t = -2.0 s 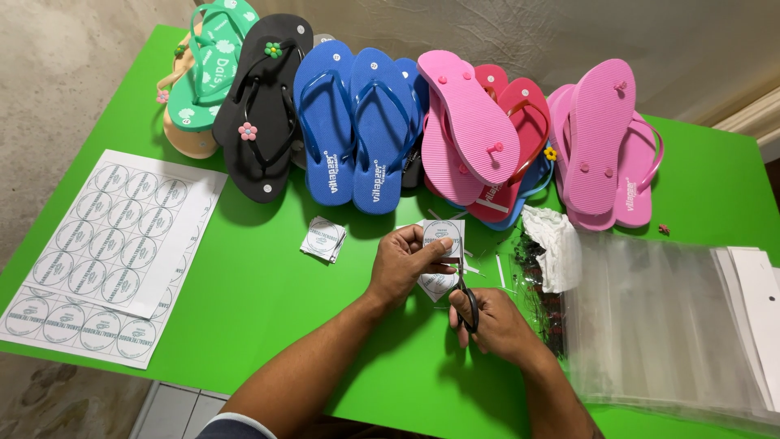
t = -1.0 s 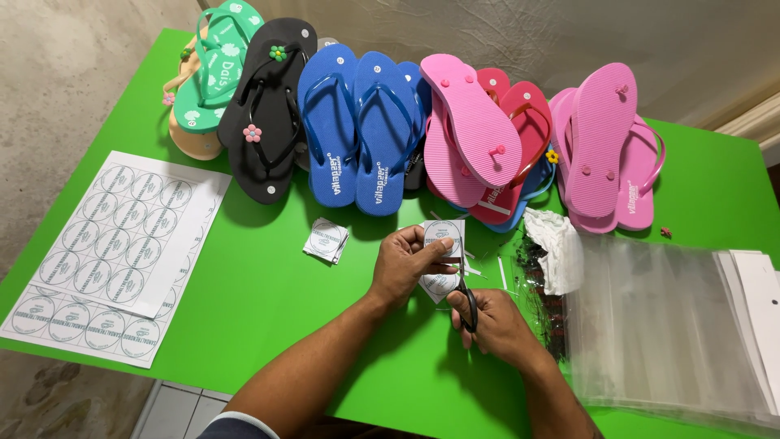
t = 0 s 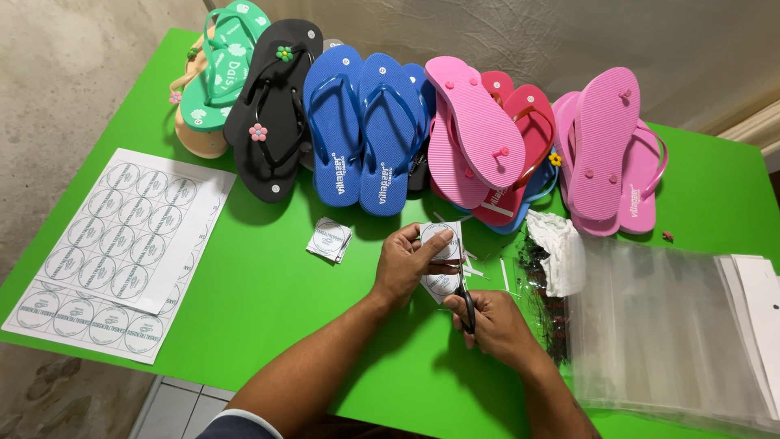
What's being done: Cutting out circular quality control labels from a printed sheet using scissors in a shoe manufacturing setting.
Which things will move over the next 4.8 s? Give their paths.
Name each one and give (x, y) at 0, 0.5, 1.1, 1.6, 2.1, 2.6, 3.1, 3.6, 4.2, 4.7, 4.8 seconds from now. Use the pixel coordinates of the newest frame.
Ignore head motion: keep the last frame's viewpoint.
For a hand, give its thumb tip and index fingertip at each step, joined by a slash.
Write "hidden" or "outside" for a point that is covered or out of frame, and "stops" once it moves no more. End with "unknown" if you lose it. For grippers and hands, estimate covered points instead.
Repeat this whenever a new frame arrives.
square paper label with round print: (441, 240) (448, 250) stops
left hand: (449, 235)/(448, 236) (457, 247)/(450, 254) (457, 245)/(449, 252) (456, 245)/(450, 251) (455, 244)/(450, 251) (454, 244)/(451, 249) (452, 239)/(445, 245) (457, 245)/(447, 253) stops

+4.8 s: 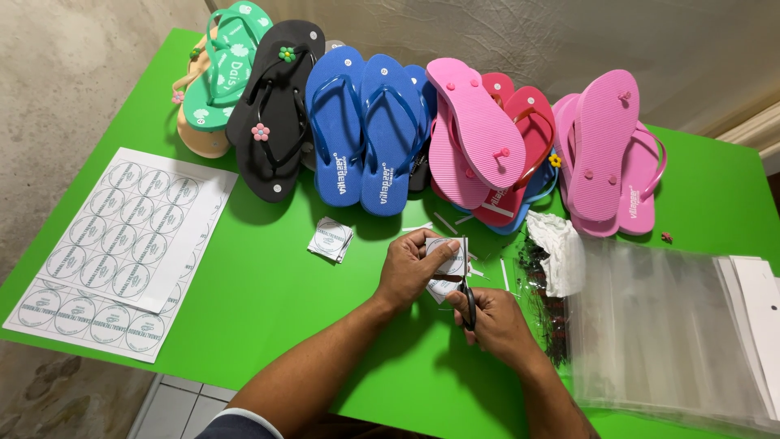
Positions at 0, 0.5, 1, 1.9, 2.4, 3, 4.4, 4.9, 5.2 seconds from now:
black-handled scissors: (467, 293) (467, 293) (481, 276) (567, 275) (527, 268) (521, 259) (529, 271) (522, 269) (523, 267)
square paper label with round print: (446, 255) (446, 255) (438, 245) (474, 247) (433, 210) (433, 209) (476, 256) (460, 249) (358, 229)
left hand: (457, 244)/(447, 253) (456, 244)/(448, 251) (446, 234)/(442, 241) (463, 251)/(456, 252) (433, 226)/(423, 218) (436, 226)/(424, 217) (474, 271)/(462, 253) (456, 248)/(449, 247) (344, 223)/(343, 227)
right hand: (449, 295)/(458, 324) (447, 294)/(461, 326) (471, 280)/(461, 310) (516, 254)/(537, 251) (475, 258)/(501, 254) (489, 255)/(493, 257) (481, 266)/(510, 251) (474, 266)/(498, 252) (475, 268)/(495, 253)

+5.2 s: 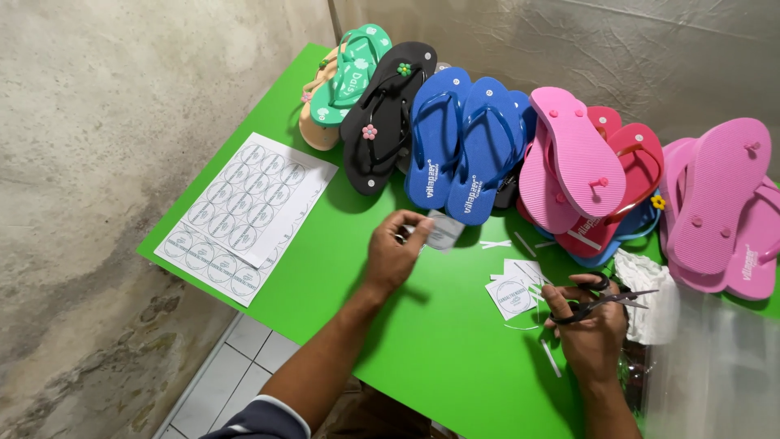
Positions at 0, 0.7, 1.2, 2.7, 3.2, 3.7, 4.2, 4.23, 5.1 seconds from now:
black-handled scissors: (602, 299) (595, 298) (591, 297) (606, 302) (609, 303) (628, 308) (613, 303) (612, 303) (551, 303)
square paper label with round print: (442, 229) (411, 235) stops
square paper label with round print: (512, 296) (512, 296) (512, 296) (529, 294) (554, 263) (555, 278) (546, 267) (547, 268) (525, 236)
left hand: (429, 223)/(428, 226) (438, 252)/(401, 217) (450, 254)/(433, 227) (517, 312)/(508, 270) (546, 258)/(550, 267) (557, 287)/(550, 287) (552, 277)/(544, 280) (553, 279)/(544, 280) (532, 247)/(524, 253)
right hand: (549, 290)/(573, 281) (545, 290)/(569, 280) (539, 287)/(567, 279) (556, 285)/(582, 282) (554, 289)/(585, 279) (571, 287)/(601, 280) (559, 290)/(588, 280) (560, 289)/(589, 279) (543, 303)/(525, 323)

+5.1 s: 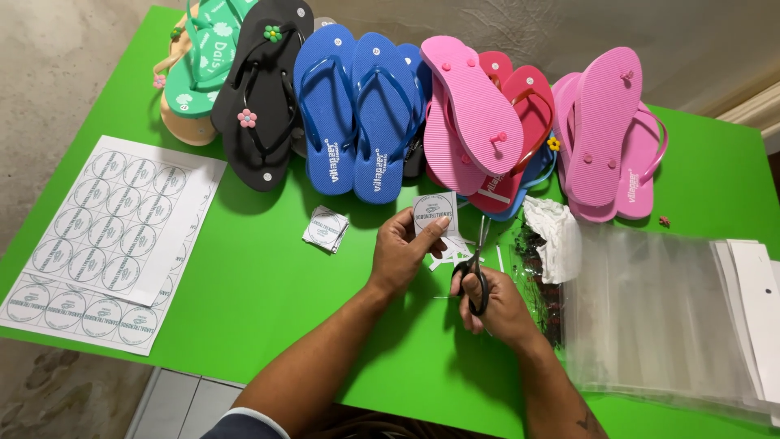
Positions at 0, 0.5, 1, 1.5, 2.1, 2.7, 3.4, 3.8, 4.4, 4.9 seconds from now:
black-handled scissors: (474, 268) (461, 283) stops
square paper label with round print: (435, 213) (442, 221) (446, 223) (445, 223) (445, 225) (444, 223) (443, 222) (443, 222) (437, 225) (444, 232)
right hand: (466, 272)/(454, 292) (452, 284)/(447, 308) (454, 279)/(450, 311) (454, 279)/(450, 312) (454, 276)/(450, 313) (451, 277)/(450, 313) (447, 277)/(452, 313) (446, 277)/(453, 313) (442, 280)/(452, 315) (448, 278)/(451, 311)

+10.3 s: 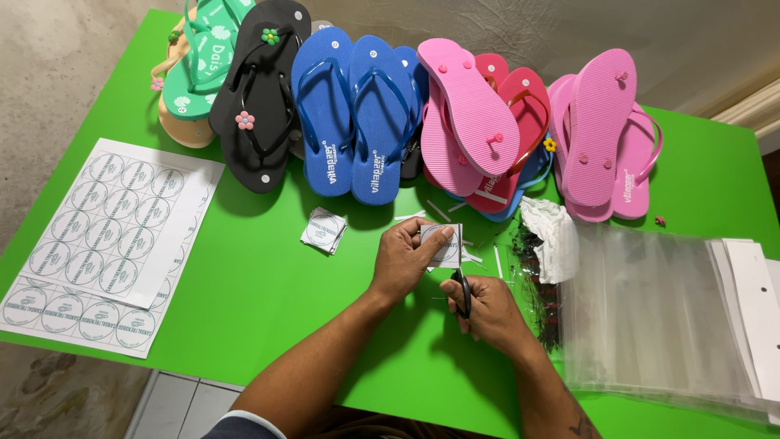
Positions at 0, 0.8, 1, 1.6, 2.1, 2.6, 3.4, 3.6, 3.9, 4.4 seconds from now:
black-handled scissors: (461, 277) (502, 259) (508, 259) (536, 261) (522, 261) (479, 269) (501, 256) (468, 276) (460, 284) (459, 283)
square paper label with round print: (441, 245) (439, 240) (445, 247) (478, 257) (468, 252) (431, 220) (456, 236) (440, 222) stops
left hand: (454, 230)/(449, 233) (445, 224)/(441, 228) (454, 231)/(447, 229) (477, 251)/(468, 254) (480, 253)/(472, 256) (443, 219)/(440, 223) (462, 237)/(453, 242) (442, 223)/(436, 232) stops
right hand: (442, 279)/(452, 312) (469, 260)/(466, 272) (469, 262)/(469, 258) (496, 253)/(502, 255) (483, 256)/(489, 260) (465, 270)/(449, 289) (494, 252)/(474, 281) (468, 272)/(443, 303) (453, 281)/(439, 314) (450, 280)/(441, 317)

